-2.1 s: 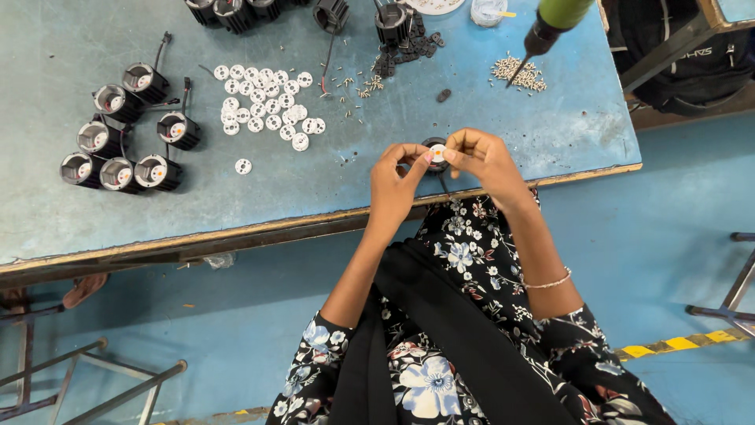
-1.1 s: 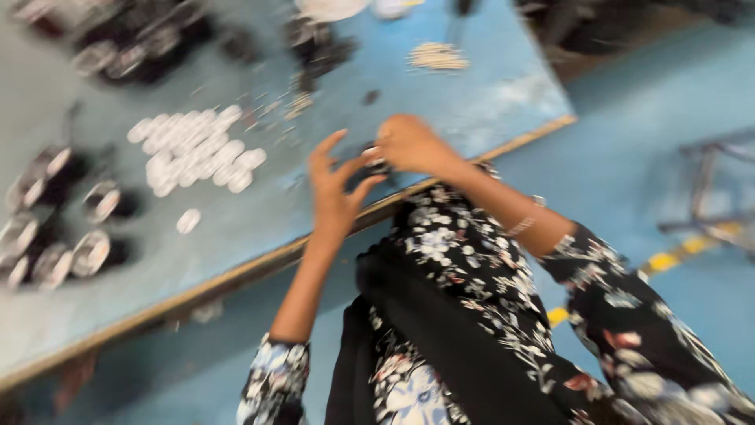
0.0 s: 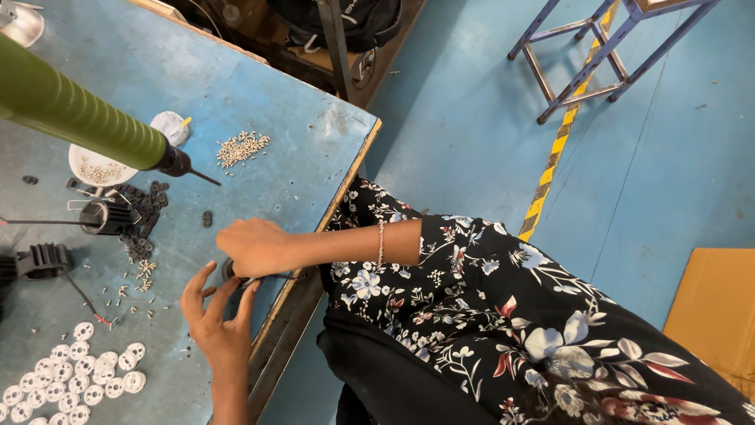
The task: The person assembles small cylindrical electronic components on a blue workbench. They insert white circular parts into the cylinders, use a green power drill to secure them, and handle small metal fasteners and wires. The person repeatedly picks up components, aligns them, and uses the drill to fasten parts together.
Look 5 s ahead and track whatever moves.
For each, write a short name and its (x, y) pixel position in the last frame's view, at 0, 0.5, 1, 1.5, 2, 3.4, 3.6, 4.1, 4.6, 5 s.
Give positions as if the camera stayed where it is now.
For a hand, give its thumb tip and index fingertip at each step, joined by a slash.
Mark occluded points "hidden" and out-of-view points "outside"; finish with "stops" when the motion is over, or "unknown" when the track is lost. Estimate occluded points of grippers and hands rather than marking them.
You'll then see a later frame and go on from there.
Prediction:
black cylindrical lamp housing: (236, 273) (241, 282) (233, 276) (268, 297) (269, 274) stops
white round LED holder disc: hidden (243, 272) (228, 281) (255, 308) (268, 276) stops
green electric screwdriver: (83, 118) (83, 118) (83, 118) (83, 118) (83, 118) (83, 118) (83, 118) (83, 118) (104, 161) (115, 158)
small metal screw: hidden hidden hidden hidden hidden hidden hidden (217, 175) (249, 175) (260, 172)
left hand: (255, 286)/(238, 277) (262, 285)/(239, 276) (256, 291)/(224, 290) (279, 322)/(244, 315) (289, 288)/(261, 275) (288, 288)/(269, 281) stops
right hand: (243, 268)/(241, 254) (238, 260)/(250, 251) (267, 279)/(266, 275) (293, 290)/(275, 280) (281, 205)/(274, 206) (254, 157)/(245, 153) (249, 155)/(246, 151) (218, 178)/(216, 177) (250, 180)/(248, 173) (262, 176)/(260, 166)

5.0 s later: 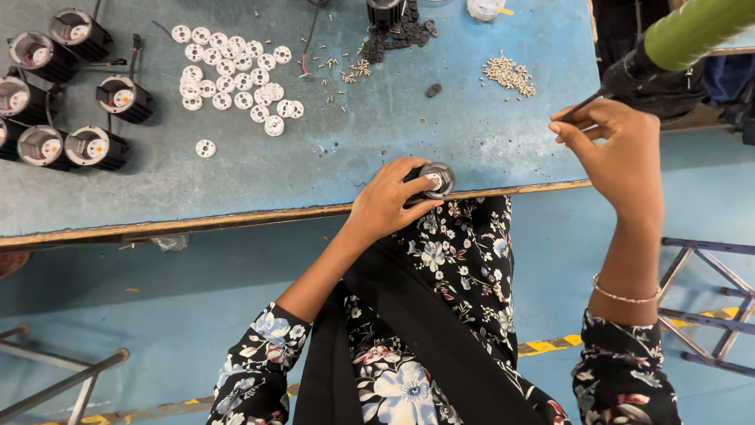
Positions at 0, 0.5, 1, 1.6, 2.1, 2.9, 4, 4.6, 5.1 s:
green electric screwdriver: (690, 33) (645, 40) (566, 46) (518, 135) (481, 135) (457, 146) (599, 41) (656, 5) outside
small metal screw: (553, 122) (528, 121) (491, 115) (440, 185) (427, 186) hidden hidden hidden hidden
left hand: (439, 206)/(432, 184) (442, 207)/(435, 186) (441, 207)/(435, 184) (440, 209)/(434, 187) (440, 210)/(434, 188) (442, 209)/(435, 187) (424, 165)/(422, 150) (428, 120)/(431, 109) (487, 124)/(493, 86)
right hand: (553, 126)/(557, 118) (532, 128)/(534, 115) (741, 10)/outside (692, 142)/(572, 109) (639, 148)/(550, 110) (582, 184)/(522, 123) outside outside outside

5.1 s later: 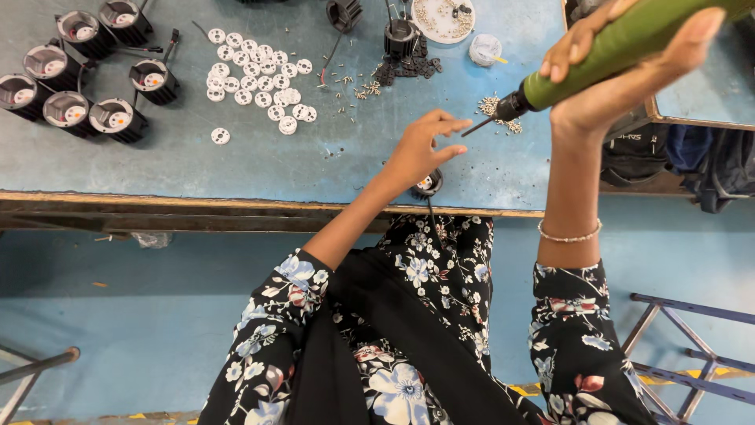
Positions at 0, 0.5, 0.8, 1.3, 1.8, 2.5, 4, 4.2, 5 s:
green electric screwdriver: (619, 45) (635, 51) (626, 57) (602, 79) (593, 100) (583, 117) (555, 91) (552, 96) (537, 93)
left hand: (463, 150)/(469, 122) (464, 153)/(468, 140) (465, 155)/(457, 151) (459, 161)/(445, 156) (444, 201)/(415, 160) (426, 208)/(422, 189) stops
right hand: (697, 60)/(597, 42) (742, 62)/(622, 44) (732, 66)/(618, 47) (692, 88)/(588, 69) (674, 114)/(584, 89) (661, 131)/(571, 114) (571, 111)/(514, 97) (550, 116)/(505, 102) (540, 115)/(490, 100)

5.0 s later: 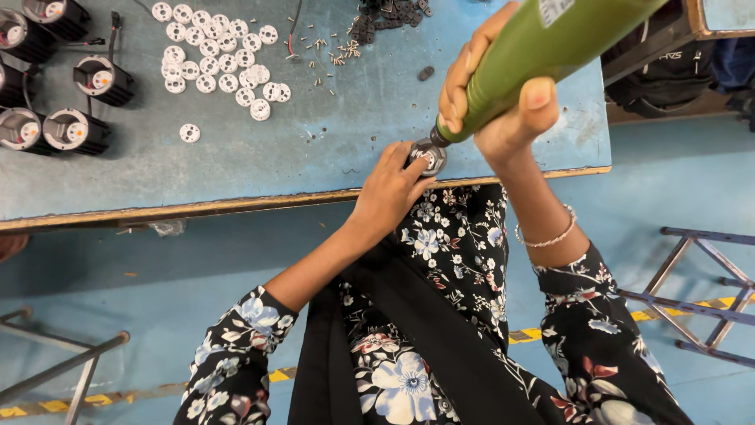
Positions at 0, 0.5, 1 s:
green electric screwdriver: (545, 45) (615, 51) (572, 64)
right hand: (546, 87)/(482, 56) (684, 86)/(556, 59) (610, 98)/(529, 67)

